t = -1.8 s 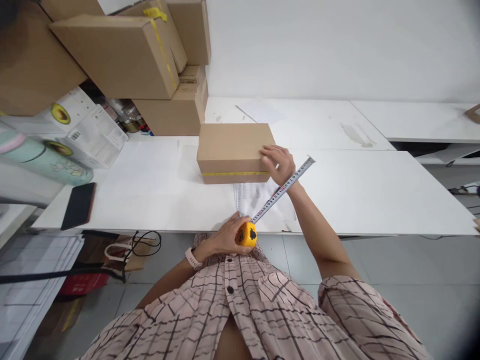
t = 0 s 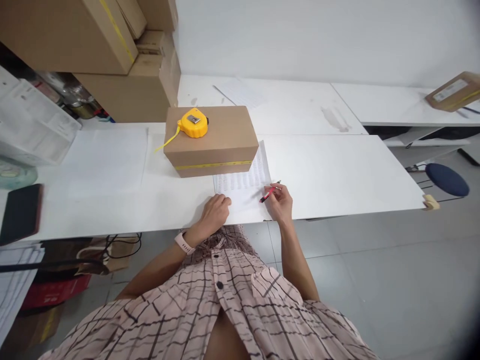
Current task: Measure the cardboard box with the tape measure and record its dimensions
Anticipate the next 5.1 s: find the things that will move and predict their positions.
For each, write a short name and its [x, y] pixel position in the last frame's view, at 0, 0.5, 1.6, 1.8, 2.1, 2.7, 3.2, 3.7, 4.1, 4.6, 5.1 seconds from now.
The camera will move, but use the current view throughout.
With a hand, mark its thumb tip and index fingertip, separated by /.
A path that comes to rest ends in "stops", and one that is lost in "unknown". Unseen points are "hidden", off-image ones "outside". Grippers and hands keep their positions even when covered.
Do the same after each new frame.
red and black pen: [269, 192] [274, 185] [273, 182] [273, 181] [274, 182] [274, 181] [276, 181] [274, 181] [275, 181] [275, 182] [254, 190]
left hand: [224, 205]/[230, 208] [255, 216]/[257, 200] [257, 224]/[259, 199] [258, 224]/[260, 198] unknown
right hand: [269, 191]/[271, 187] [261, 175]/[259, 183] [259, 180]/[265, 186] [259, 180]/[265, 186] [260, 180]/[266, 185] [261, 180]/[267, 185] [262, 180]/[268, 184] [262, 180]/[267, 185] [262, 180]/[268, 185] [262, 179]/[268, 185] [260, 190]/[254, 179]

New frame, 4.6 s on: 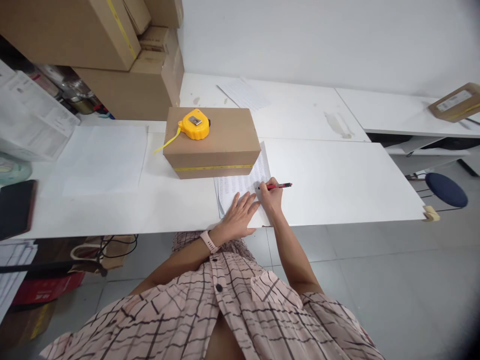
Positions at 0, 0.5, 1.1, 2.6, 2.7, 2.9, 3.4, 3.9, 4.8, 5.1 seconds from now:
yellow tape measure: [195, 125] [195, 125] [211, 139] [146, 117] [147, 114] [148, 115] [148, 116] [155, 139] [209, 190] [165, 181]
red and black pen: [275, 186] [254, 194] [245, 197] stops
left hand: [256, 228]/[259, 203] [252, 234]/[253, 212] [215, 142]/[207, 121] [141, 103]/[141, 100] [143, 101]/[143, 98] [144, 103]/[149, 101] [144, 105]/[153, 108] [151, 138]/[166, 129] [205, 176]/[217, 182] [159, 180]/[163, 167]
right hand: [263, 184]/[269, 189] [260, 194]/[255, 183] [268, 178]/[260, 173] [247, 131]/[251, 137] [247, 131]/[251, 137] [246, 130]/[251, 137] [247, 130]/[251, 138] [260, 103]/[257, 114] [214, 106]/[221, 117] [259, 91]/[248, 101]

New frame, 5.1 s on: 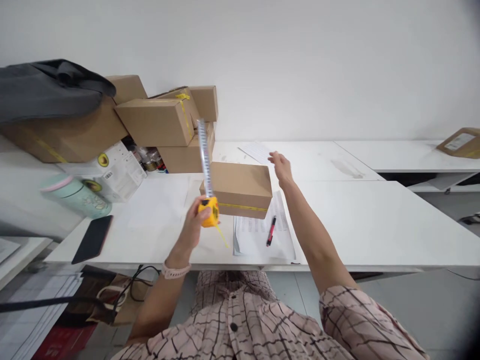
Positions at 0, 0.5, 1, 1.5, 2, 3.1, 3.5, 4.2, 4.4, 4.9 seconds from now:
yellow tape measure: [209, 211] [199, 188] [243, 236] [247, 246] [247, 245] [247, 254] [247, 254] [248, 243] [230, 189] [225, 181]
red and black pen: [271, 231] [271, 231] [271, 231] [271, 231] [271, 231] [271, 231] [271, 231] [273, 227] [274, 227] [308, 228]
left hand: [212, 206]/[211, 199] [201, 183]/[200, 180] [247, 229]/[244, 219] [253, 242]/[251, 233] [254, 246]/[250, 231] [254, 260]/[249, 242] [254, 262]/[250, 243] [254, 253]/[238, 220] [242, 205]/[230, 179] [251, 209]/[254, 200]
right hand: [274, 150]/[266, 156] [266, 168]/[266, 170] [263, 154]/[259, 166] [253, 155]/[259, 165] [252, 158]/[260, 165] [260, 184]/[260, 191] [269, 170]/[264, 179] [268, 223]/[273, 231] [270, 225]/[274, 221] [302, 226]/[302, 219]

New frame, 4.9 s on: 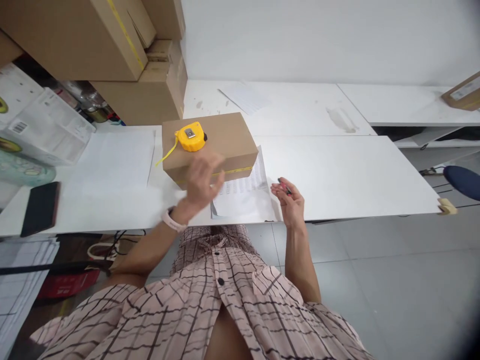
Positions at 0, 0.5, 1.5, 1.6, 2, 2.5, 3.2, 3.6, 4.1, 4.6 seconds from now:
red and black pen: [286, 189] [273, 193] [270, 185] stops
left hand: [223, 173]/[225, 162] [258, 228]/[260, 202] [255, 221]/[260, 203] stops
right hand: [279, 188]/[280, 181] [259, 183]/[258, 188] [258, 184]/[263, 190] stops

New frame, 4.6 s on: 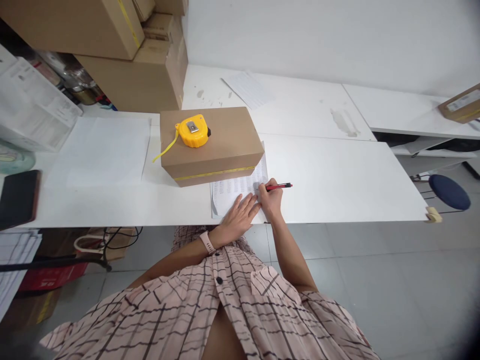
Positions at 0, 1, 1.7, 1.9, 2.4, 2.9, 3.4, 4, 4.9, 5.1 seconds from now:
yellow tape measure: [193, 131] [193, 131] [220, 169] [188, 146] [141, 135] [143, 130] [142, 129] [222, 218] [205, 202] [161, 191]
red and black pen: [275, 186] [253, 192] [247, 193] stops
left hand: [252, 222]/[260, 203] [223, 166]/[221, 156] [227, 173]/[220, 145] [188, 147]/[178, 121] [134, 125]/[129, 119] [137, 118]/[134, 116] [136, 117]/[136, 119] [216, 227]/[223, 205] [195, 201]/[202, 188] [157, 196]/[153, 176]
right hand: [262, 186]/[267, 191] [266, 190]/[258, 178] [246, 160]/[239, 175] [254, 130]/[258, 150] [248, 122]/[254, 134] [246, 125]/[254, 139] [246, 125]/[252, 140] [222, 98]/[223, 112] [226, 75]/[223, 94] [273, 104]/[257, 111]

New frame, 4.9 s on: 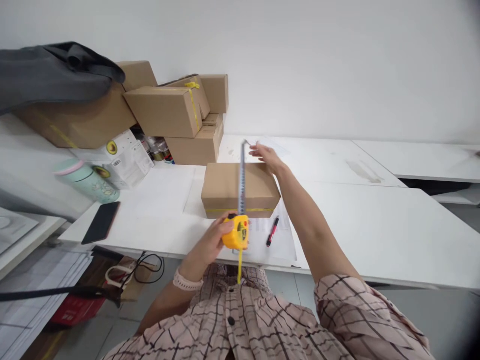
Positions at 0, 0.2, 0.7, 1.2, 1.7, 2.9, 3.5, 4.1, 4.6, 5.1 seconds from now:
small cardboard box with yellow tape: [240, 190] [240, 190] [242, 187] [239, 176] [238, 175] [237, 186] stops
yellow tape measure: [236, 232] [201, 221] [201, 190] [241, 236] [247, 245] [242, 257] [246, 259] [245, 259] [225, 183] [226, 179]
red and black pen: [272, 231] [272, 231] [272, 231] [272, 231] [272, 231] [272, 231] [272, 231] [272, 231] [278, 235] [319, 236]
left hand: [235, 224]/[237, 217] [206, 220]/[202, 206] [203, 185]/[200, 180] [248, 235]/[242, 223] [252, 242]/[247, 231] [249, 271]/[245, 245] [251, 275]/[250, 248] [251, 276]/[242, 239] [235, 195]/[226, 173] [273, 236]/[276, 227]
right hand: [256, 144]/[253, 154] [290, 160]/[277, 164] [265, 163]/[267, 168] [259, 144]/[256, 159] [253, 144]/[256, 159] [247, 167]/[257, 166] [298, 177]/[283, 180] [261, 235]/[262, 248] [281, 230]/[278, 224] [311, 228]/[312, 229]

